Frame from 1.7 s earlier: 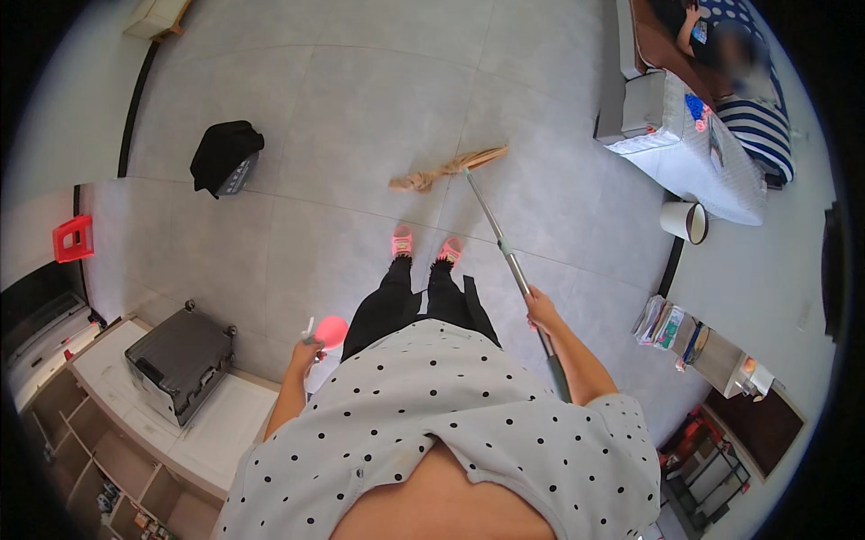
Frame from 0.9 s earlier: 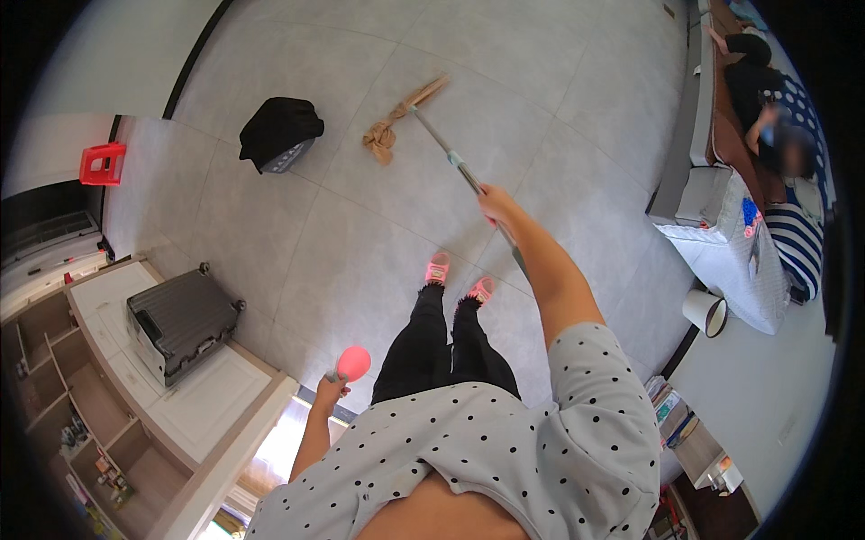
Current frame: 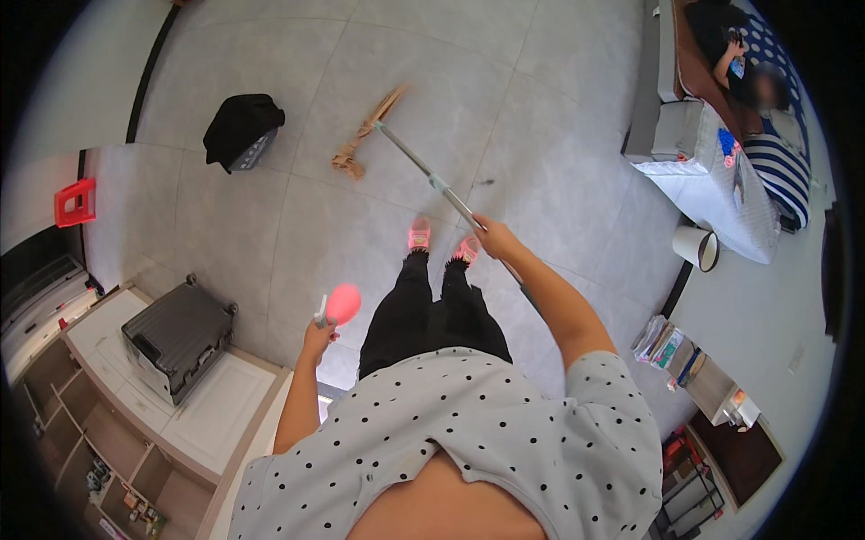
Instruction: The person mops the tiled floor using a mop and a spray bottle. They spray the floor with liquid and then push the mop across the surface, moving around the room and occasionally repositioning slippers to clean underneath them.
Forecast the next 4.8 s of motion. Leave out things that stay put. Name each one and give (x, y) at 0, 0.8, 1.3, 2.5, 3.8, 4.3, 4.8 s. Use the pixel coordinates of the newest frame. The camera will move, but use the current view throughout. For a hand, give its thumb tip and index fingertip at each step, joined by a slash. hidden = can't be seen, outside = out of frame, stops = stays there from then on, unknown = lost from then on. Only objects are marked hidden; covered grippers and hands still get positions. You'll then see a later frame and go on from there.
flat mop with green handle: (438, 184) (507, 241) (509, 213) (555, 252) (522, 273) (477, 267) (500, 246)
pink spray bottle: (339, 305) (337, 319) (396, 349) (412, 376) (442, 424) (439, 409) (511, 415)
left hand: (334, 324)/(333, 321) (334, 333)/(333, 329) (391, 370)/(388, 363) (408, 393)/(405, 389) (444, 432)/(443, 431) (443, 415)/(441, 415) (514, 426)/(513, 425)
right hand: (478, 231)/(477, 221) (547, 300)/(546, 283) (559, 234)/(549, 222) (572, 292)/(570, 282) (571, 297)/(565, 284) (531, 280)/(520, 266) (551, 258)/(541, 244)

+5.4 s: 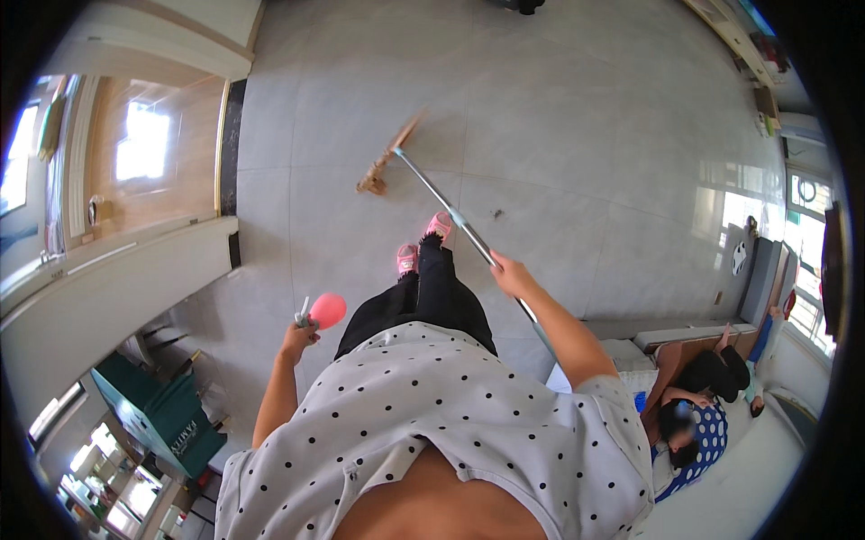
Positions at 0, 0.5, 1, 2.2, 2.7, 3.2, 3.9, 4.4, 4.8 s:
flat mop with green handle: (458, 219) (493, 278) (512, 208) (507, 302) (489, 348) (370, 264) (450, 283) (444, 248) (476, 317)
pink spray bottle: (323, 312) (311, 357) (323, 356) (285, 342) (305, 349) (303, 366) (326, 408) (305, 369) (322, 398)
left hand: (314, 325)/(315, 323) (310, 366)/(309, 364) (318, 368)/(318, 365) (279, 352)/(277, 351) (303, 353)/(302, 353) (300, 375)/(301, 375) (326, 415)/(326, 415) (304, 381)/(303, 380) (318, 409)/(318, 407)
right hand: (492, 267)/(492, 251) (520, 329)/(523, 313) (522, 248)/(525, 237) (494, 342)/(499, 337) (487, 395)/(490, 393) (401, 304)/(404, 292) (490, 325)/(491, 308) (471, 293)/(475, 276) (504, 360)/(507, 345)

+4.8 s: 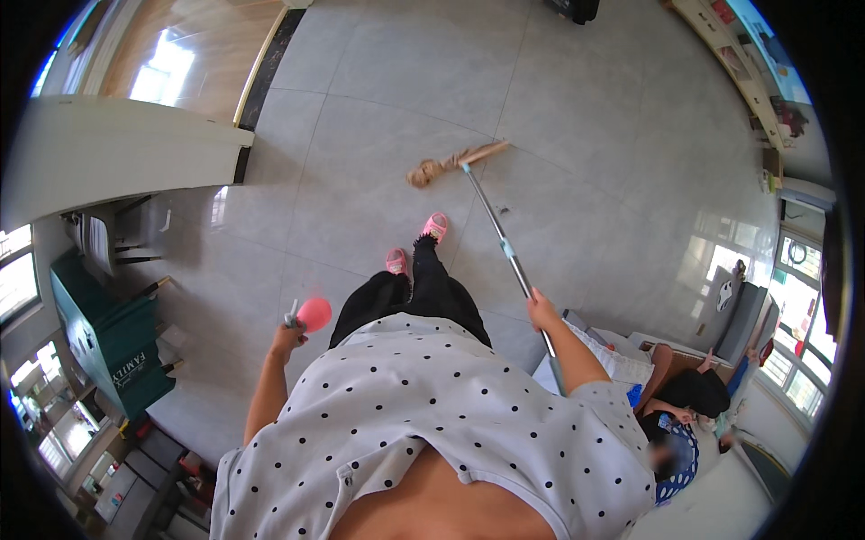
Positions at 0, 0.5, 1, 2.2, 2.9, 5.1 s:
flat mop with green handle: (507, 248) (444, 246) (511, 254) (536, 267) (513, 236) (520, 267)
pink spray bottle: (311, 315) (317, 356) (348, 373) (374, 379) (368, 373) (367, 357)
left hand: (303, 327)/(303, 324) (315, 363)/(314, 363) (344, 387)/(343, 386) (370, 392)/(369, 389) (366, 388)/(364, 385) (363, 369)/(362, 369)
right hand: (530, 299)/(533, 286) (485, 291)/(486, 274) (556, 288)/(550, 273) (559, 312)/(560, 298) (533, 291)/(529, 285) (552, 338)/(551, 314)

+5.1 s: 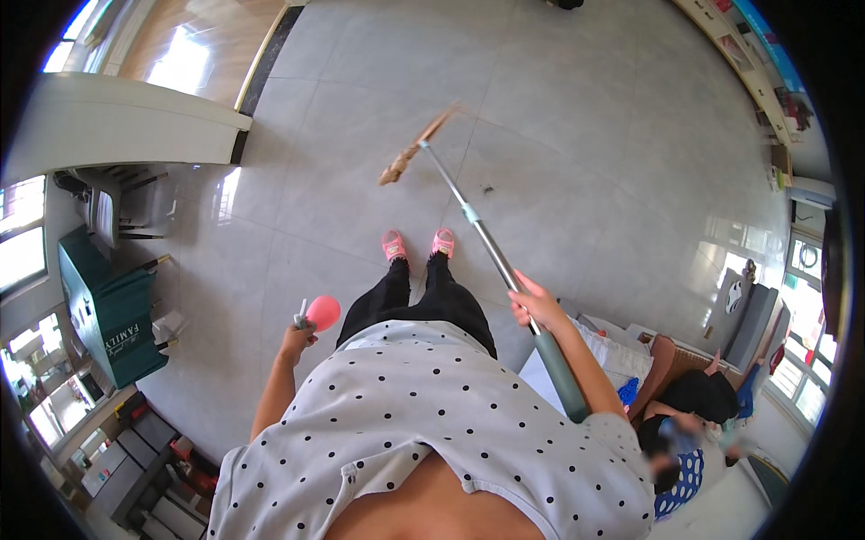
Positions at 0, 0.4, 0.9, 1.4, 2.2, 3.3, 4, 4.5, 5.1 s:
flat mop with green handle: (470, 213) (413, 195) (511, 238) (513, 195) (443, 343) (384, 360) (404, 361) (393, 362) (444, 477)
pink spray bottle: (319, 315) (327, 330) (330, 328) (321, 288) (281, 268) (289, 212) (328, 264) (415, 350) (415, 338)
left hand: (313, 327)/(314, 327) (321, 343)/(321, 341) (325, 338)/(325, 336) (310, 300)/(309, 299) (276, 273)/(276, 270) (284, 212)/(287, 211) (321, 261)/(330, 257) (402, 347)/(416, 344) (421, 332)/(433, 323)
right hand: (509, 293)/(512, 270) (451, 227)/(451, 215) (551, 301)/(549, 284) (520, 239)/(520, 242) (420, 406)/(434, 392) (338, 394)/(351, 387) (371, 377)/(372, 372) (378, 345)/(384, 334) (448, 480)/(442, 476)

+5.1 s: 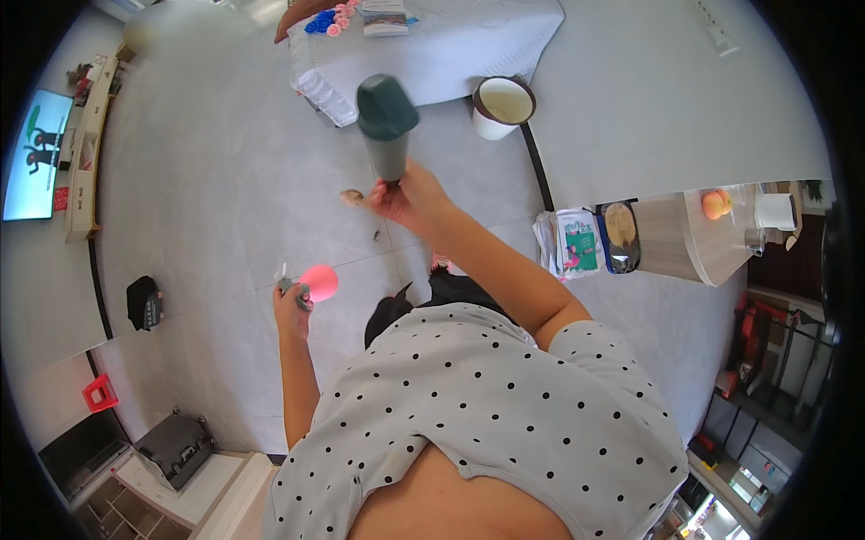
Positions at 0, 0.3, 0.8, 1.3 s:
flat mop with green handle: (387, 169) (463, 188) (548, 230) (598, 219)
pink spray bottle: (315, 283) (318, 282) (329, 243) (393, 233)
left hand: (298, 287)/(290, 281) (297, 275)/(291, 271) (314, 234)/(309, 226) (370, 224)/(364, 218)
right hand: (388, 160)/(387, 171) (484, 166)/(481, 172) (602, 208)/(599, 212) (670, 204)/(671, 205)

